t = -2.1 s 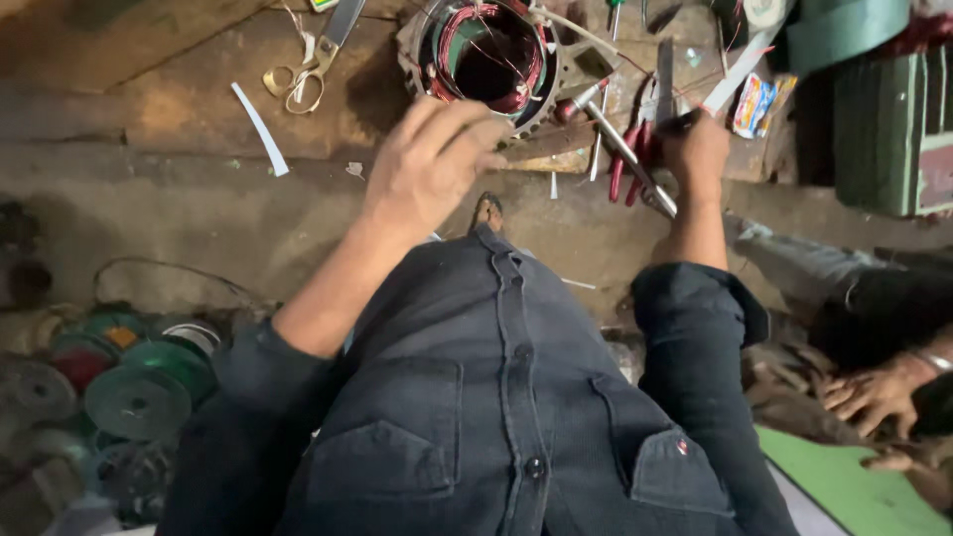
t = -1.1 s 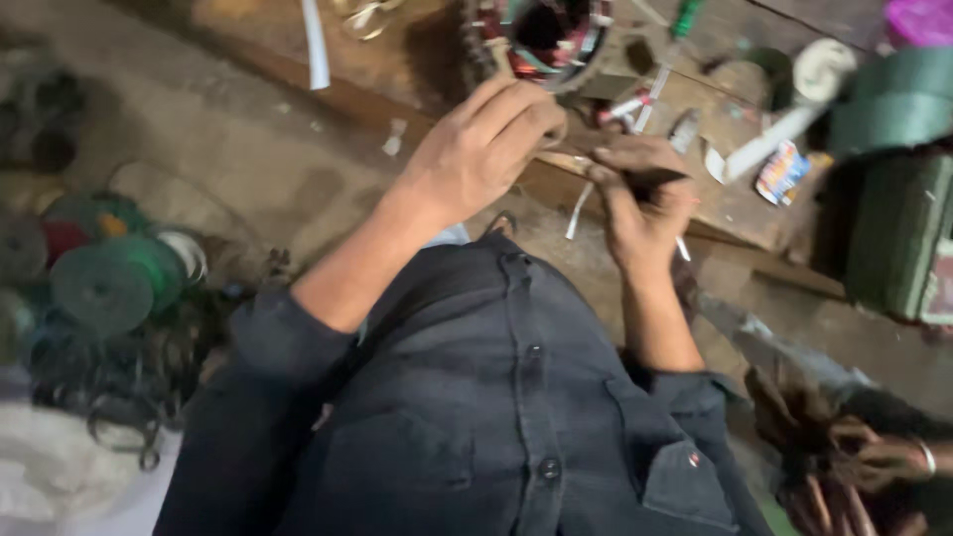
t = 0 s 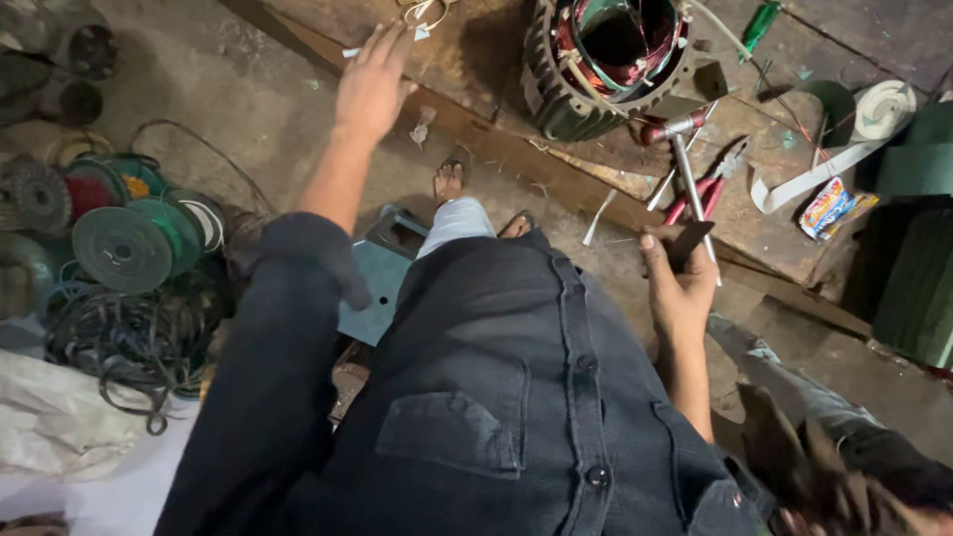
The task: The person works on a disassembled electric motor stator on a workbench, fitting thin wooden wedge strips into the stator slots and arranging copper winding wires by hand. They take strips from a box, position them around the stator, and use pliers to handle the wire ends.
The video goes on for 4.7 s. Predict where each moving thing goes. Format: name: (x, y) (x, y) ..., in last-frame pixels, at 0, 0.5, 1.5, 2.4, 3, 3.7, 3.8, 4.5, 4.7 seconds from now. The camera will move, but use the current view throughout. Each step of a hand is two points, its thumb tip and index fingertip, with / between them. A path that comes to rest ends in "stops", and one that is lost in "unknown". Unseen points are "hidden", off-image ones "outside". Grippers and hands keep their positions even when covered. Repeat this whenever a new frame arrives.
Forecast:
dark steel knife blade: (686, 244) (680, 254) (647, 264) (662, 252) (634, 216) (582, 170) (487, 184) (486, 191) (510, 151)
white insulation strip: (354, 52) (469, 58) hidden hidden outside hidden hidden hidden hidden
sleeved copper lead wire: (590, 86) (590, 86) (590, 86) (590, 86) (555, 102) (520, 118) (513, 138) (510, 141) (516, 133)
left hand: (415, 74)/(413, 18) (465, 74)/(470, 66) outside/(501, 507) outside (579, 74)/(574, 61) (468, 177)/(468, 181) (465, 205)/(465, 207) (465, 223)/(467, 218) (486, 224)/(488, 205)
right hand: (646, 239)/(651, 235) (644, 252)/(648, 246) (619, 263)/(627, 255) (632, 245)/(637, 236) (611, 173)/(621, 163) (568, 182)/(582, 177) (518, 215)/(523, 196) (513, 212)/(513, 198) (522, 187)/(534, 184)

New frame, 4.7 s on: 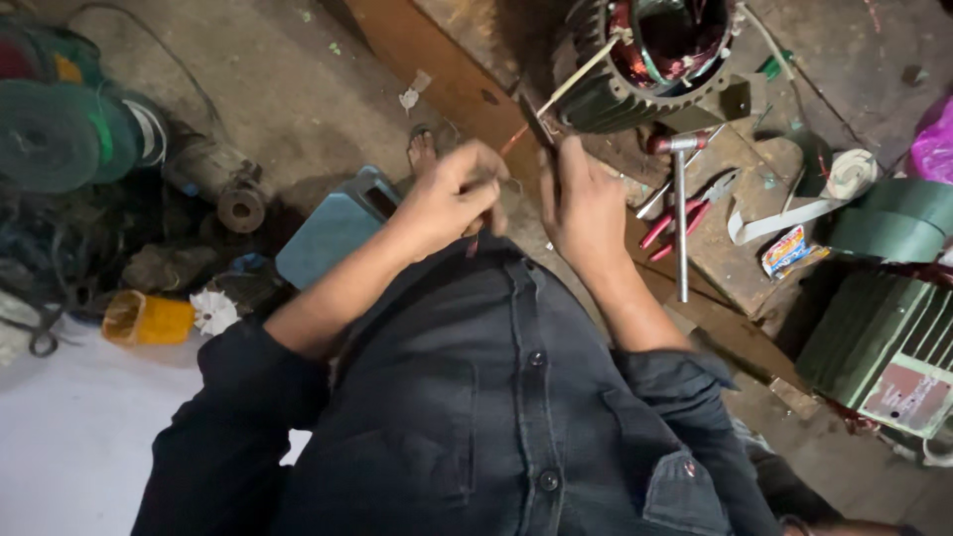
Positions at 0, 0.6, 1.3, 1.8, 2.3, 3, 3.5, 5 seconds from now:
dark steel knife blade: (536, 124) (509, 155) (548, 118) (496, 142) (500, 139) (536, 109) (534, 113) (507, 130)
sleeved copper lead wire: (545, 107) (542, 109) (550, 102) (539, 100) (539, 102) (550, 93) (543, 93) (527, 96)
left hand: (495, 193)/(501, 174) (481, 194)/(480, 168) (468, 179)/(476, 165) (452, 169)/(476, 148) (470, 167)/(483, 148) (458, 157)/(480, 140) (450, 164)/(470, 147) (443, 156)/(460, 138)
right hand: (539, 163)/(552, 163) (531, 185)/(530, 168) (547, 162)/(551, 143) (518, 178)/(527, 163) (514, 175)/(523, 152) (544, 155)/(547, 136) (527, 158)/(540, 153) (511, 167)/(527, 154)

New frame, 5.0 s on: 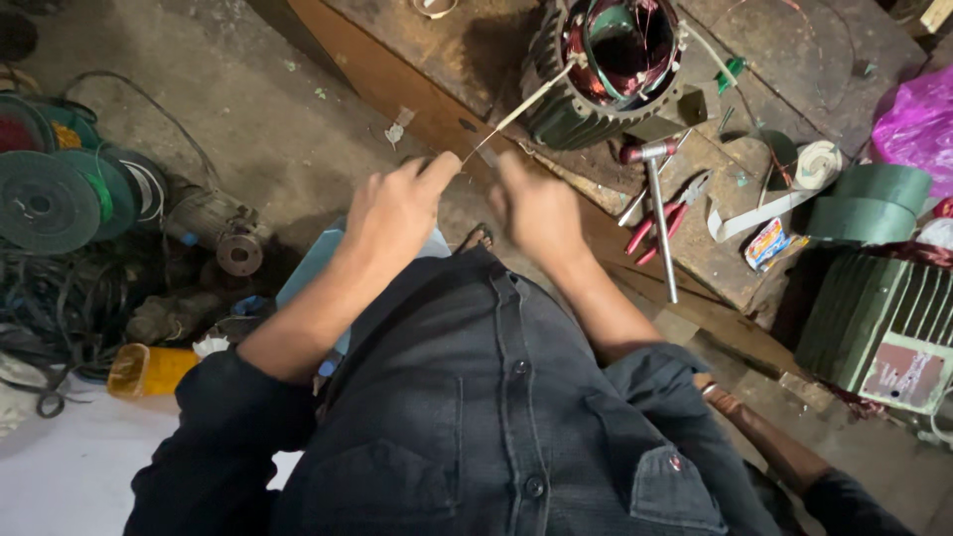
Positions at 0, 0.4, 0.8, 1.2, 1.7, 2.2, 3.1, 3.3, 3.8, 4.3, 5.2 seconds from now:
dark steel knife blade: (488, 156) (476, 183) (490, 178) (503, 130) (502, 142) (460, 166) (477, 167) (509, 137) (504, 131) (465, 162) (476, 171)
left hand: (430, 186)/(445, 168) (441, 192)/(452, 173) (463, 195)/(466, 184) (432, 184)/(448, 169) (444, 198)/(450, 181) (431, 193)/(448, 169) (449, 220)/(463, 206) (439, 197)/(451, 182) (439, 201)/(450, 186) (441, 190)/(457, 170) (431, 195)/(452, 175)
right hand: (496, 191)/(509, 176) (494, 200)/(500, 188) (497, 199)/(503, 183) (501, 166)/(514, 161) (497, 171)/(510, 167) (479, 193)/(489, 178) (478, 195)/(488, 186) (504, 176)/(521, 169) (491, 182)/(503, 172) (492, 188)/(505, 172) (491, 178)/(503, 159)

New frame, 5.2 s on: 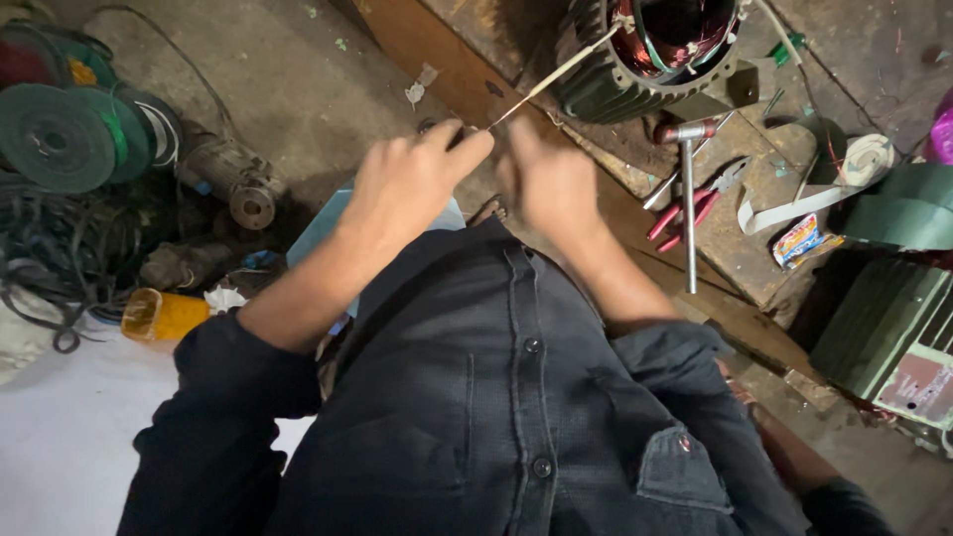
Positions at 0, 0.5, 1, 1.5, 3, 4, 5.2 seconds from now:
dark steel knife blade: (500, 137) (601, 114) (609, 106) (620, 146) (518, 108) (606, 151) (469, 120)
sleeved copper lead wire: (533, 92) (554, 93) (572, 80) (573, 70) (541, 90) (481, 89) (533, 83)
left hand: (451, 158)/(474, 138) (495, 160)/(505, 123) (554, 123)/(575, 91) (552, 103)/(548, 102) (461, 151)/(479, 131) (423, 155)/(420, 144) (445, 134)/(448, 125)
right hand: (515, 146)/(530, 126) (578, 117)/(573, 119) (580, 111)/(575, 101) (605, 158)/(621, 154) (521, 138)/(538, 132) (600, 162)/(575, 166) (487, 163)/(503, 140)

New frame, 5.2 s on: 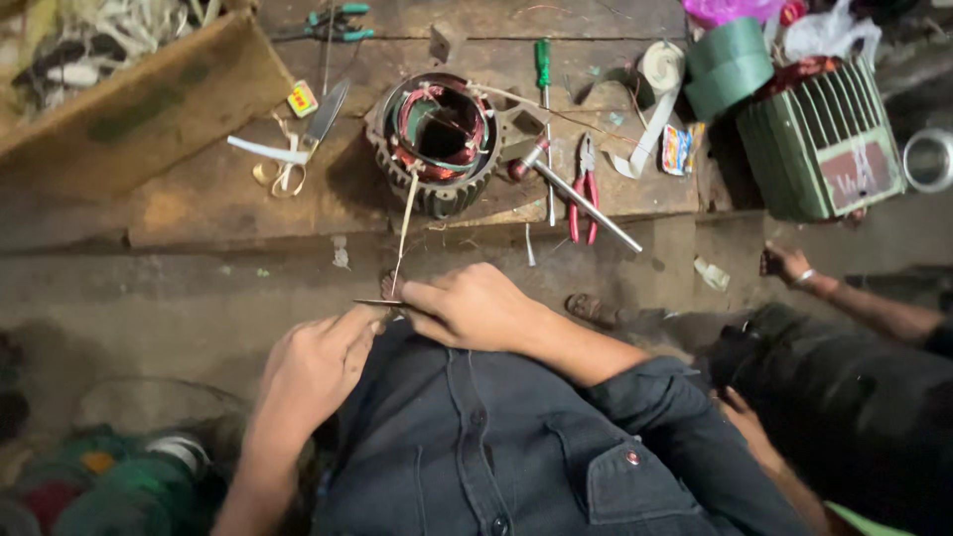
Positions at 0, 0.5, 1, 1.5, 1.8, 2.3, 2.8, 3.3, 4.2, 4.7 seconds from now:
dark steel knife blade: (383, 304) (419, 288) (423, 297) (413, 236) (416, 257) (432, 240) (424, 253) (420, 283) (421, 258) (412, 279)
sleeved copper lead wire: (402, 246) (415, 254) (422, 240) (410, 238) (406, 246) (415, 234) (410, 240) (418, 234) (420, 236) (404, 246)
left hand: (375, 328)/(372, 320) (397, 337)/(404, 316) (415, 316)/(414, 311) (389, 332)/(390, 304) (387, 330)/(389, 304) (429, 310)/(429, 300) (401, 330)/(394, 304) (421, 309)/(416, 301) (424, 320)/(419, 303) (391, 328)/(391, 299)
right hand: (418, 318)/(415, 294) (450, 298)/(450, 284) (449, 306)/(436, 288) (433, 260)/(437, 248) (438, 271)/(433, 258) (443, 266)/(445, 253) (442, 278)/(435, 261) (445, 295)/(441, 282) (436, 279)/(437, 269) (433, 290)/(430, 274)

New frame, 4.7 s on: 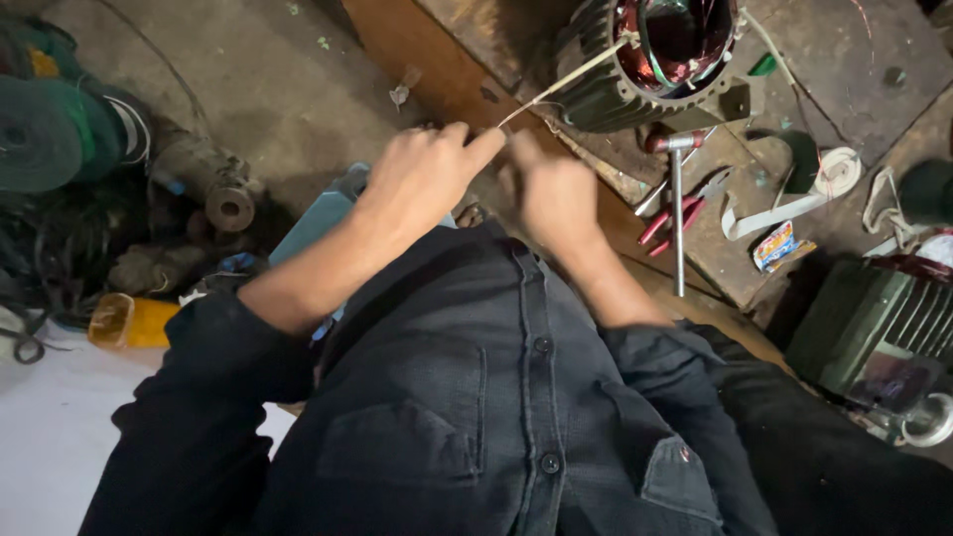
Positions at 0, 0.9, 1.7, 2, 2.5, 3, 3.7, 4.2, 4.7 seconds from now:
dark steel knife blade: (506, 137) (487, 138) (619, 116) (631, 126) (615, 128) (545, 121) (553, 91) (716, 174) (756, 100)
sleeved copper lead wire: (542, 95) (541, 98) (558, 99) (562, 108) (552, 88) (565, 100) (562, 80) (585, 99) (585, 99)
motor stator with copper windings: (655, 52) (655, 52) (655, 52) (655, 52) (655, 52) (655, 52) (655, 52) (655, 52) (685, 5)
left hand: (461, 156)/(486, 131) (459, 161)/(479, 141) (541, 120)/(532, 115) (528, 178)/(515, 144) (557, 95)/(547, 95) (499, 154)/(510, 139) (492, 139)/(489, 152) (421, 94)/(412, 88) (624, 5)/outside
right hand: (514, 164)/(525, 147) (501, 168)/(514, 146) (600, 138)/(606, 149) (611, 145)/(616, 149) (605, 150)/(613, 146) (535, 152)/(549, 141) (530, 135)/(542, 128) (694, 181)/(688, 177) (734, 103)/(734, 97)

